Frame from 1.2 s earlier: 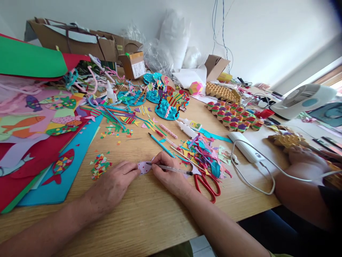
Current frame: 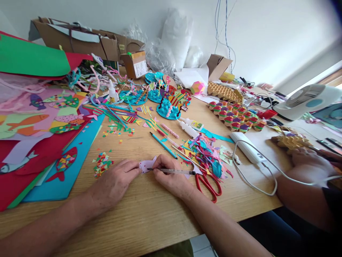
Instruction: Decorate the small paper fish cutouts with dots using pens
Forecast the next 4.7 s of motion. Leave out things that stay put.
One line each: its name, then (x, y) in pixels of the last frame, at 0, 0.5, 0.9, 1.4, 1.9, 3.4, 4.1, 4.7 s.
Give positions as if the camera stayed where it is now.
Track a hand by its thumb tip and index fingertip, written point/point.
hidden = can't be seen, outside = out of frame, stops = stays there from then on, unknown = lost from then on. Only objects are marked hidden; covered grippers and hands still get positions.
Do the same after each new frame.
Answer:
clear pen with black ends: (172, 171) (174, 165) (171, 168) (169, 170) stops
right hand: (157, 171)/(156, 172) (160, 164)/(159, 164) (156, 166)/(155, 166) (155, 166)/(153, 167) stops

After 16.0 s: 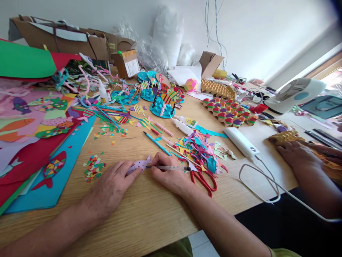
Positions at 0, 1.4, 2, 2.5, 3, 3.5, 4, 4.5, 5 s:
left hand: (126, 176)/(142, 169) (120, 172)/(136, 169) (120, 174)/(140, 169) (126, 173)/(142, 169) (126, 173)/(143, 169) stops

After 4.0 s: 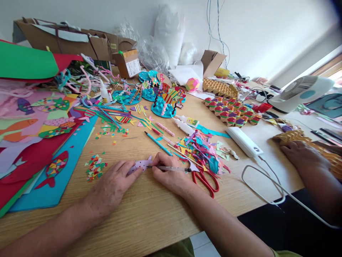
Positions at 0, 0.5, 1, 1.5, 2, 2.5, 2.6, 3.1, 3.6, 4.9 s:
clear pen with black ends: (169, 168) (169, 168) (169, 168) (169, 168) (172, 166) (180, 169) (180, 168) (168, 167) (158, 153) (158, 153)
clear pen with red ends: (183, 156) (183, 156) (183, 156) (183, 156) (183, 156) hidden hidden hidden hidden (174, 158)
right hand: (156, 168)/(154, 171) (155, 168)/(155, 170) (155, 168)/(154, 170) (156, 168)/(155, 170) (157, 164)/(156, 165) (167, 157)/(161, 157) (166, 158)/(160, 156) (161, 163)/(152, 159) (167, 146)/(164, 148) (171, 163)/(162, 161)

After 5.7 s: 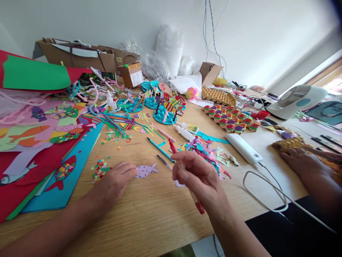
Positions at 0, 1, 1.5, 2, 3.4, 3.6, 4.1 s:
clear pen with red ends: (186, 176) (170, 175) stops
left hand: (127, 173)/(139, 175) (130, 178)/(146, 175) (131, 179)/(147, 175) stops
right hand: (179, 167)/(170, 160) (157, 171)/(156, 173) stops

